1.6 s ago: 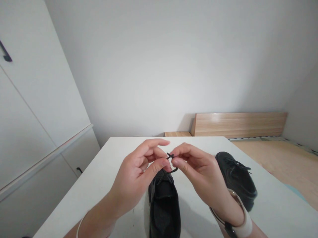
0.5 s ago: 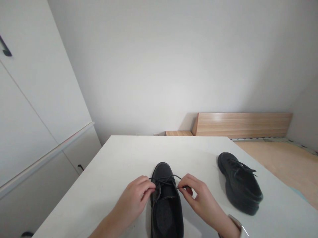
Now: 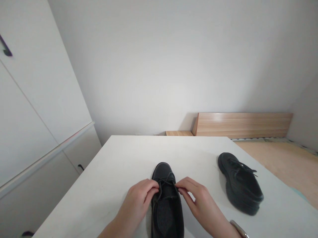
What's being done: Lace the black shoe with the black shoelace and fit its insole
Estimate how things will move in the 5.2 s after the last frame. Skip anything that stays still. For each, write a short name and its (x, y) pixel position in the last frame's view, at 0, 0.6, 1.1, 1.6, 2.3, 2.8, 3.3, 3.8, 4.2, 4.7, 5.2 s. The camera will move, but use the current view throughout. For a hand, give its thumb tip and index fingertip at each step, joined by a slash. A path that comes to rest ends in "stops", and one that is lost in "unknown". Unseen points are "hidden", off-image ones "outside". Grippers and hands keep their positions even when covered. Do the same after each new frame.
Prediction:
black shoelace: (166, 182) (166, 182) (174, 185) (173, 182) (168, 188) (169, 189) (169, 189) (169, 189) (170, 188) (168, 188) (172, 188)
left hand: (158, 189)/(161, 191) (157, 191)/(161, 194) (163, 165)/(167, 168) (175, 172)/(176, 173) (136, 170)/(138, 178) (154, 198)/(157, 202) (155, 198)/(159, 202) (155, 197)/(162, 202) (160, 202)/(164, 197) (156, 201)/(165, 205) (174, 184)/(173, 180)
right hand: (180, 190)/(174, 191) (179, 188)/(172, 193) (190, 168)/(187, 171) (176, 171)/(174, 168) (207, 176)/(205, 182) (187, 194)/(187, 201) (182, 195)/(182, 202) (182, 195)/(181, 201) (182, 197)/(177, 200) (182, 202)/(173, 203) (176, 183)/(176, 188)

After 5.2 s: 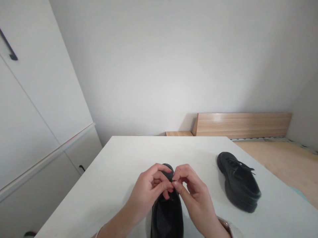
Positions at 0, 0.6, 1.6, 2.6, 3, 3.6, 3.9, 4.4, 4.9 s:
black shoelace: (171, 184) (171, 188) (170, 187) (168, 186) (170, 188) (172, 184) (175, 187) (174, 194) (169, 187)
left hand: (173, 181)/(172, 178) (173, 193)/(176, 197) (169, 198)/(179, 197) (155, 188)/(156, 192) (163, 185)/(162, 187) (170, 185)/(170, 190) (171, 188)/(173, 189) (172, 197)/(175, 203) (171, 193)/(177, 198)
right hand: (175, 179)/(175, 184) (174, 181)/(168, 185) (173, 186)/(170, 190) (186, 179)/(186, 182) (182, 180)/(180, 185) (181, 178)/(178, 178) (185, 184)/(183, 186) (175, 183)/(168, 183) (171, 192)/(169, 193)

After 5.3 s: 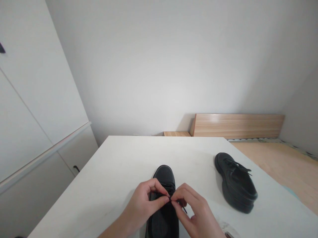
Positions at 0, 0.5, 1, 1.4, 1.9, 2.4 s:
black leather shoe: (164, 205) (164, 205) (164, 205) (164, 205) (164, 204) (190, 188)
black shoelace: (170, 194) (169, 193) (168, 190) (168, 195) (164, 199) (164, 199)
left hand: (169, 198)/(166, 197) (161, 197)/(167, 202) (163, 194)/(168, 199) (158, 199)/(164, 200) (148, 213)/(157, 184) (178, 183)/(186, 165)
right hand: (174, 200)/(172, 207) (171, 192)/(168, 195) (171, 193)/(168, 195) (177, 196)/(175, 197) (178, 216)/(173, 187) (200, 180)/(195, 167)

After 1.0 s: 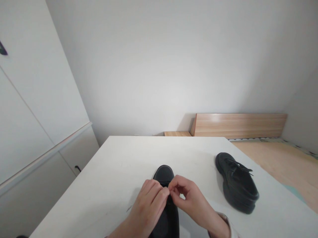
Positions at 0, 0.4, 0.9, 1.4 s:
black leather shoe: (167, 205) (167, 205) (165, 204) (191, 188)
black shoelace: (168, 190) (168, 196) (165, 199) (165, 199)
left hand: (164, 194)/(169, 199) (159, 199)/(164, 201) (149, 213)/(157, 184) (179, 183)/(186, 165)
right hand: (172, 193)/(169, 195) (177, 197)/(176, 197) (178, 216)/(174, 187) (201, 180)/(196, 167)

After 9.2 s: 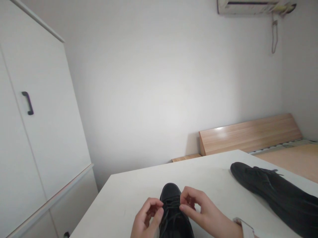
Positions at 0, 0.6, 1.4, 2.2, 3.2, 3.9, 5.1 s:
black shoelace: (172, 207) (171, 210) (177, 200) (175, 201) (174, 205) (175, 205) (175, 203)
right hand: (179, 205)/(183, 209) (180, 195)/(182, 202) (192, 183)/(189, 194) (187, 194)/(186, 197) (181, 198)/(183, 203) (184, 199)/(185, 191) (191, 180)/(191, 181)

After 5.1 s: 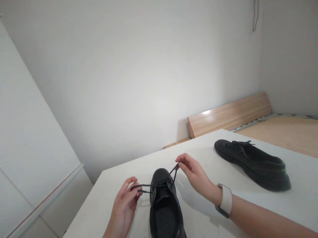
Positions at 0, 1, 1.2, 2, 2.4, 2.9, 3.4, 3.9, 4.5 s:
black shoelace: (163, 185) (163, 188) (163, 188) (163, 187) (162, 185) (161, 183) (161, 181) (172, 166) (162, 182)
left hand: (139, 189)/(137, 180) (156, 190)/(156, 191) (155, 187)/(155, 190) (151, 186)/(150, 192) (144, 188)/(139, 182) (149, 190)/(145, 181) (126, 186)/(127, 174) (143, 185)/(146, 181) (154, 188)/(154, 189)
right hand: (177, 162)/(177, 163) (168, 180)/(170, 183) (169, 179)/(170, 183) (168, 178)/(171, 179) (172, 173)/(173, 171) (172, 184)/(173, 178) (180, 159)/(181, 160) (182, 156)/(176, 178) (168, 176)/(166, 178)

